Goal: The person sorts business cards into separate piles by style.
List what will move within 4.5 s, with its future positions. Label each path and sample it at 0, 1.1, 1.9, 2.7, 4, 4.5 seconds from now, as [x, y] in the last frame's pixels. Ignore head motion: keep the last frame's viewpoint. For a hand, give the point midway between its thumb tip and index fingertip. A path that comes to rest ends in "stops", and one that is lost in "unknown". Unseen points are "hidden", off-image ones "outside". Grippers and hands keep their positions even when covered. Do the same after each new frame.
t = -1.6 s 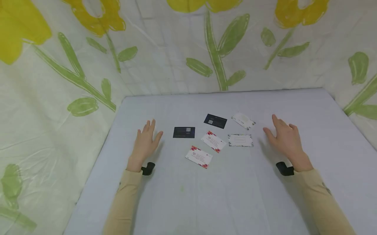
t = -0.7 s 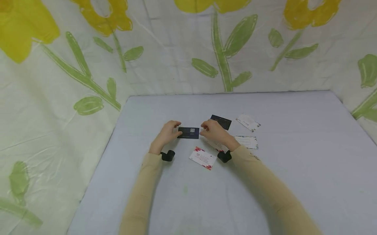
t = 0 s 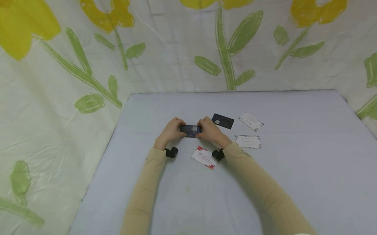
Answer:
black business card: [223, 121] [223, 121] [223, 121] [226, 121] [222, 121] [201, 124]
left hand: [183, 130] [180, 131] [189, 122] [217, 117] [214, 116] [191, 118]
right hand: [194, 131] [194, 133] [203, 121] [227, 121] [225, 118] [206, 119]

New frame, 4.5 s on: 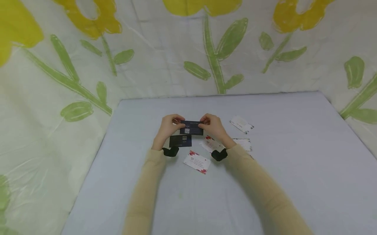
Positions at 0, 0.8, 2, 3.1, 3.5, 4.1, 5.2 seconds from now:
black business card: [191, 128] [180, 140] stops
left hand: [182, 122] [170, 136] [200, 135] [207, 142] [201, 132] [200, 134] [192, 155]
right hand: [197, 123] [185, 136] [210, 131] [215, 146] [213, 133] [212, 134] [202, 163]

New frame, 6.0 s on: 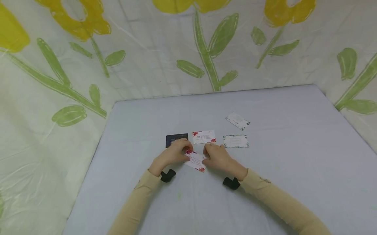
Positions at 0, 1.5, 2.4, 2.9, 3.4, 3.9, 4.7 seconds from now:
white card with red flowers: [196, 161] [203, 136] [199, 134] stops
left hand: [188, 155] [194, 133] [203, 128] [228, 138] [229, 138] [223, 131] [221, 134]
right hand: [201, 159] [209, 131] [219, 124] [240, 138] [242, 139] [238, 131] [236, 134]

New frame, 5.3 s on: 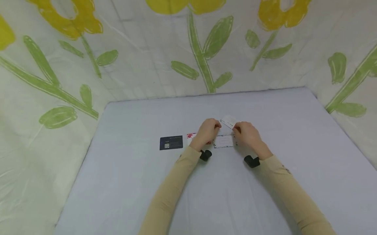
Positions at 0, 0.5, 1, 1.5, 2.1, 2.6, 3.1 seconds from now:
white card with green leaf border: [230, 122] [232, 121] [233, 121] [230, 121] [225, 135] [224, 140] [223, 141]
left hand: [218, 128] [224, 117] [227, 117] [221, 117] [217, 132] [215, 137] [213, 138]
right hand: [232, 131] [238, 125] [236, 126] [234, 122] [233, 131] [231, 135] [230, 136]

